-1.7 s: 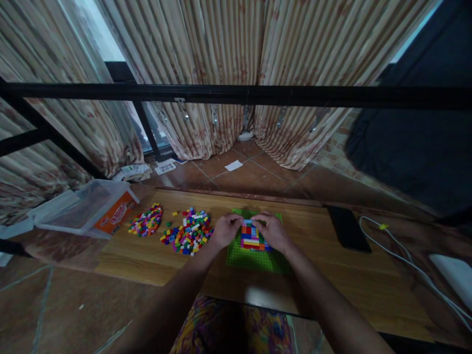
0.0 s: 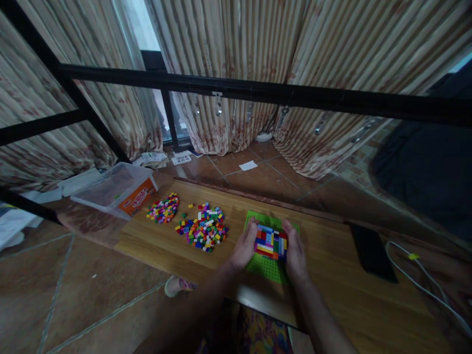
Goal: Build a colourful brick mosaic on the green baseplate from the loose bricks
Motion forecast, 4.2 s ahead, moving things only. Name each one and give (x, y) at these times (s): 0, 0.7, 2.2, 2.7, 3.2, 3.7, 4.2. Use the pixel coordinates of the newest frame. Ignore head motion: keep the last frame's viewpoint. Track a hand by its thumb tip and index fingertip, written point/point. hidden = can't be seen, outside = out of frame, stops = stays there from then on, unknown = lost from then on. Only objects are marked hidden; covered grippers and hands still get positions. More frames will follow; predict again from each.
white brick: hidden hidden hidden (255, 246) (278, 231) (274, 235) (260, 227)
left hand: (253, 225)/(256, 218) (234, 247)/(230, 227) (165, 233)/(169, 228) stops
right hand: (294, 231)/(286, 221) (287, 230)/(288, 221) (200, 220)/(199, 219) (263, 247)/(260, 242) (285, 233)/(281, 232) (278, 236)/(275, 236) (262, 229)/(260, 231)

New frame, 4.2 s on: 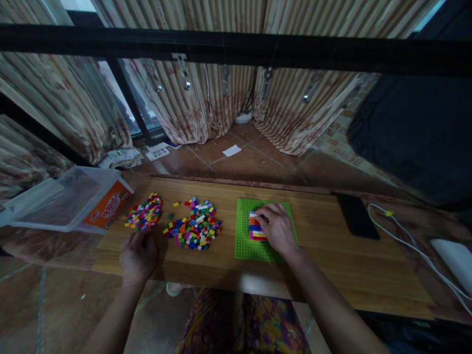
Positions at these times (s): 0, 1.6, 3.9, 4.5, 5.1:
right hand: (256, 216)/(254, 218) (254, 212)/(252, 215) (207, 221)/(207, 215) (209, 212)/(206, 213) (209, 215)/(207, 217)

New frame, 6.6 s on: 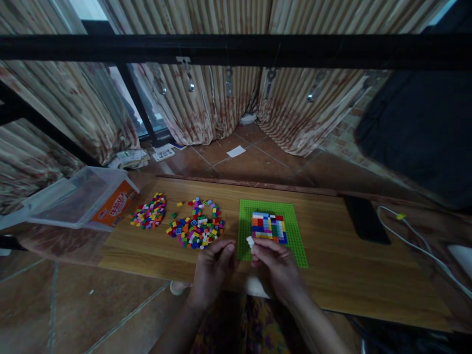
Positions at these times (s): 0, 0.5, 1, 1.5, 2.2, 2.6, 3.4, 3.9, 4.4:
white brick: (251, 242) (274, 226) (260, 219) (256, 218) stops
left hand: (234, 246)/(237, 245) (211, 215)/(213, 211) (232, 219)/(234, 211) (251, 222)/(255, 219) (252, 221)/(255, 219) (253, 220)/(255, 225) (251, 215)/(252, 225) (232, 231)/(236, 234) (152, 238)/(156, 233)
right hand: (253, 248)/(252, 241) (280, 229)/(277, 224) (265, 219)/(261, 220) (262, 215)/(260, 217) (264, 216)/(268, 212) (264, 216)/(267, 213) (262, 216)/(265, 215) (291, 221)/(289, 217) (268, 241)/(269, 216)

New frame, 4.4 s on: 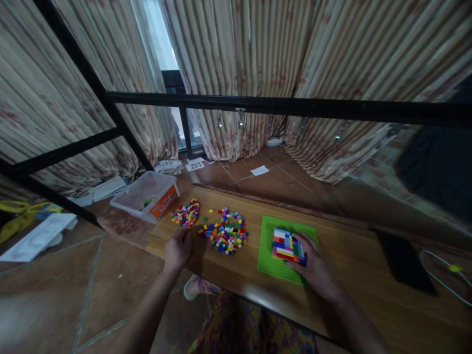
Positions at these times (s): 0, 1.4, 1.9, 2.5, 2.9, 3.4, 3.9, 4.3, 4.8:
small blue brick: hidden hidden hidden (268, 241) (300, 237) (296, 231) (288, 232) (289, 233) (284, 236)
right hand: (291, 259)/(293, 235) (217, 227)/(216, 231) (214, 226)/(213, 230) (271, 243)/(267, 239) (301, 242)/(298, 235) (299, 237)/(293, 230) (289, 236)/(288, 233) (295, 234)/(292, 233) (288, 232)/(290, 229)

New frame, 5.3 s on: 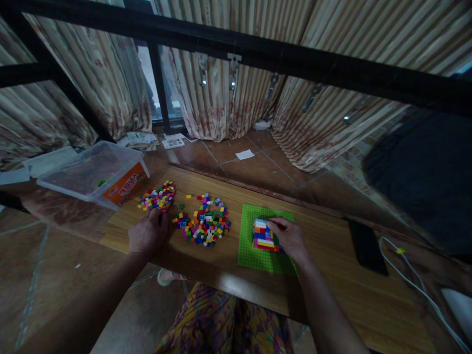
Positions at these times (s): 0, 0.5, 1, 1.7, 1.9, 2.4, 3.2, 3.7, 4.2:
right hand: (268, 222)/(267, 222) (268, 222)/(267, 223) (273, 219)/(269, 222) (251, 238)/(259, 218) (252, 237)/(263, 217) (205, 210)/(204, 208) (208, 209)/(203, 208) (205, 214)/(203, 213) (201, 233)/(200, 232)

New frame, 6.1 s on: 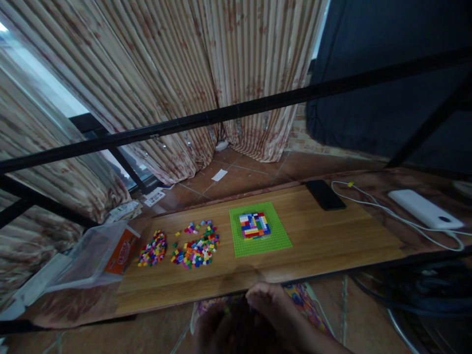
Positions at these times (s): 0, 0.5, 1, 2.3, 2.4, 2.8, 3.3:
blue brick: hidden (268, 233) (257, 217) (252, 219) stops
left hand: (233, 315)/(233, 318) (186, 249)/(186, 251) (191, 237)/(192, 239) (246, 218)/(255, 214) stops
right hand: (249, 298)/(249, 307) (265, 238)/(265, 231) (258, 219)/(252, 214) (256, 220)/(253, 216) (256, 220)/(253, 216) (256, 221)/(252, 217) (256, 221)/(249, 214)

